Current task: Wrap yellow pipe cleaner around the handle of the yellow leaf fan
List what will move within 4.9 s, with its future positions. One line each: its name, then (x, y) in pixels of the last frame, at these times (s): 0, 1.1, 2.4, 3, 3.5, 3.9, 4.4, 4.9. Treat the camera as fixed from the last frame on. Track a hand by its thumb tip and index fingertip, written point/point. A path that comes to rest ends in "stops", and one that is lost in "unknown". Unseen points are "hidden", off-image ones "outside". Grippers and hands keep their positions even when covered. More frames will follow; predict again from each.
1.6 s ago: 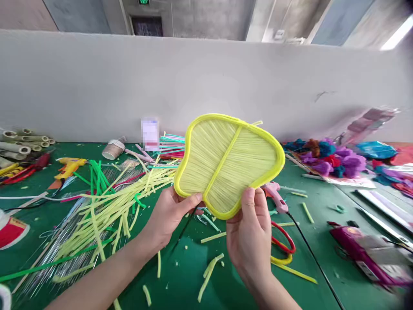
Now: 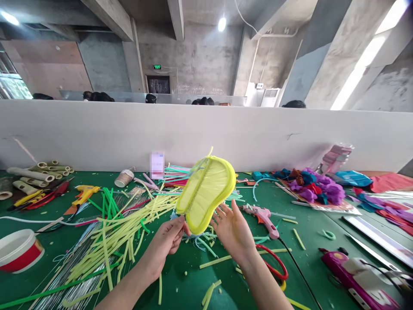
yellow leaf fan: (206, 193) (200, 196) (197, 196) (186, 190) (191, 195) (195, 195) (188, 250) (185, 262)
short pale yellow pipe cleaner scrap: (210, 152) (257, 176) hidden hidden hidden hidden hidden hidden
left hand: (185, 216)/(187, 236) (180, 224)/(177, 240) (179, 221)/(177, 238) (178, 220)/(179, 234) (182, 223)/(185, 239) (193, 232)/(199, 250) (166, 304)/outside (187, 255)/(193, 253)
right hand: (233, 197)/(219, 199) (234, 175)/(231, 177) (213, 173)/(214, 177) (195, 212)/(190, 209) (186, 221)/(187, 235) (191, 217)/(189, 226) (195, 266)/(189, 282) (258, 288)/(252, 287)

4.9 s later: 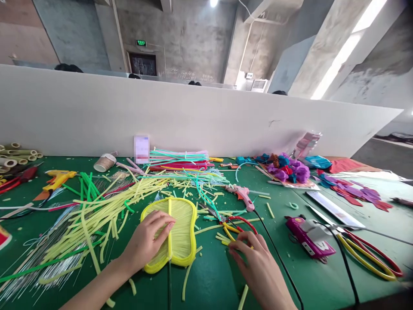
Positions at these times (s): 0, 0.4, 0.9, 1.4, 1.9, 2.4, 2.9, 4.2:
yellow pipe cleaner: (227, 244) (217, 237) (173, 224) (163, 241) (163, 245) (169, 215) (171, 225) (173, 217)
left hand: (172, 226)/(177, 224) (164, 217)/(165, 223) (176, 226)/(177, 224) (175, 224)/(171, 234) (175, 228)/(172, 237) (161, 220)/(162, 224) (161, 224)/(164, 228) (169, 220)/(170, 221)
right hand: (234, 247)/(229, 248) (224, 236)/(221, 241) (176, 207)/(174, 208) (178, 211)/(177, 210) (178, 213)/(180, 216) (178, 213)/(178, 211) (179, 225)/(178, 229) (179, 208)/(176, 212)

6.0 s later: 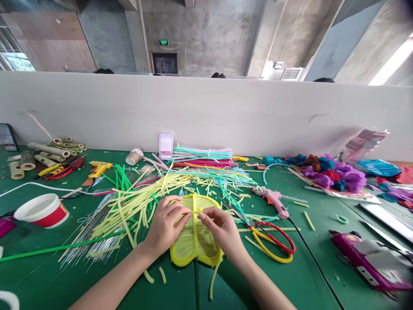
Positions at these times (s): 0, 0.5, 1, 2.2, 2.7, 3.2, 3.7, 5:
yellow pipe cleaner: (196, 214) (197, 216) (194, 214) (196, 212) (197, 217) (197, 213) (191, 243) (199, 244)
left hand: (188, 214)/(190, 214) (191, 216)/(193, 215) (185, 211)/(188, 213) (190, 214)/(190, 216) (189, 216)/(192, 218) (191, 214)/(190, 216) (186, 238)/(185, 245) (193, 246)/(191, 248)
right hand: (199, 214)/(199, 218) (203, 210)/(201, 217) (198, 220)/(199, 216) (199, 212)/(198, 214) (201, 217)/(203, 221) (204, 207)/(199, 212) (199, 242)/(195, 247) (206, 230)/(209, 242)

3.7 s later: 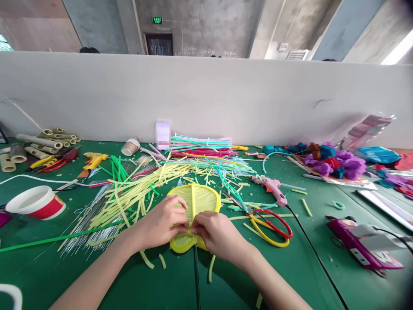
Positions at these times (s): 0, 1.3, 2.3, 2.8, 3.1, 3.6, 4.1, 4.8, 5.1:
yellow pipe cleaner: (190, 231) (199, 231) (196, 224) (195, 205) (197, 220) (196, 205) (196, 212) (201, 234) (199, 241)
left hand: (185, 225)/(185, 232) (193, 233)/(190, 235) (192, 218)/(190, 224) (188, 205)/(188, 209) (194, 218)/(194, 223) (190, 206)/(190, 209) (193, 216)/(192, 219) (198, 232)/(192, 234) (193, 233)/(188, 230)
right hand: (199, 229)/(195, 234) (205, 218)/(208, 229) (199, 224)/(200, 230) (199, 202)/(198, 209) (196, 224)/(203, 230) (196, 209)/(197, 215) (196, 213)/(199, 219) (201, 225)/(202, 230) (198, 233)/(198, 235)

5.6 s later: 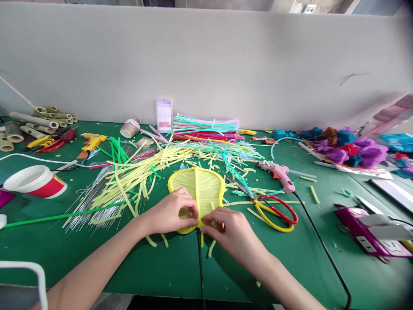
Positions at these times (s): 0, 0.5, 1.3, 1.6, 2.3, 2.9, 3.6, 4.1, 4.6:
yellow pipe cleaner: (201, 227) (200, 224) (205, 210) (206, 212) (206, 219) (203, 217) (209, 205) (204, 194) (203, 196)
left hand: (199, 223)/(195, 222) (200, 224)/(195, 222) (205, 206)/(200, 211) (205, 208)/(199, 212) (210, 219)/(199, 223) (208, 224)/(198, 226) (205, 214)/(204, 209) (199, 195)/(197, 196) (199, 196)/(197, 199)
right hand: (203, 227)/(201, 224) (201, 225)/(204, 229) (210, 216)/(205, 207) (212, 218)/(206, 210) (206, 219)/(211, 221) (208, 214)/(204, 222) (213, 194)/(214, 203) (212, 195)/(211, 200) (210, 201)/(207, 202)

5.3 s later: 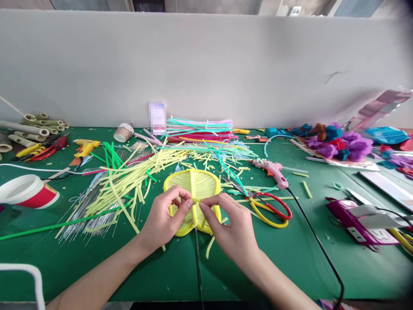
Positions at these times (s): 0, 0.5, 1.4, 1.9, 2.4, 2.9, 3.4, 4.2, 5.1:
yellow pipe cleaner: (196, 201) (195, 209) (194, 207) (191, 199) (193, 207) (191, 202) (194, 206) (195, 221) (193, 224)
left hand: (193, 200)/(192, 205) (196, 212)/(191, 218) (196, 211)/(192, 214) (189, 196)/(186, 199) (195, 210)/(190, 214) (190, 201)/(186, 208) (196, 204)/(192, 210) (189, 217)/(191, 216) (185, 226)/(189, 218)
right hand: (204, 205)/(202, 210) (201, 206)/(197, 205) (198, 205)/(195, 202) (198, 203)/(194, 205) (198, 203)/(194, 205) (197, 202)/(193, 204) (199, 202)/(196, 205) (201, 216)/(199, 222) (201, 224)/(197, 225)

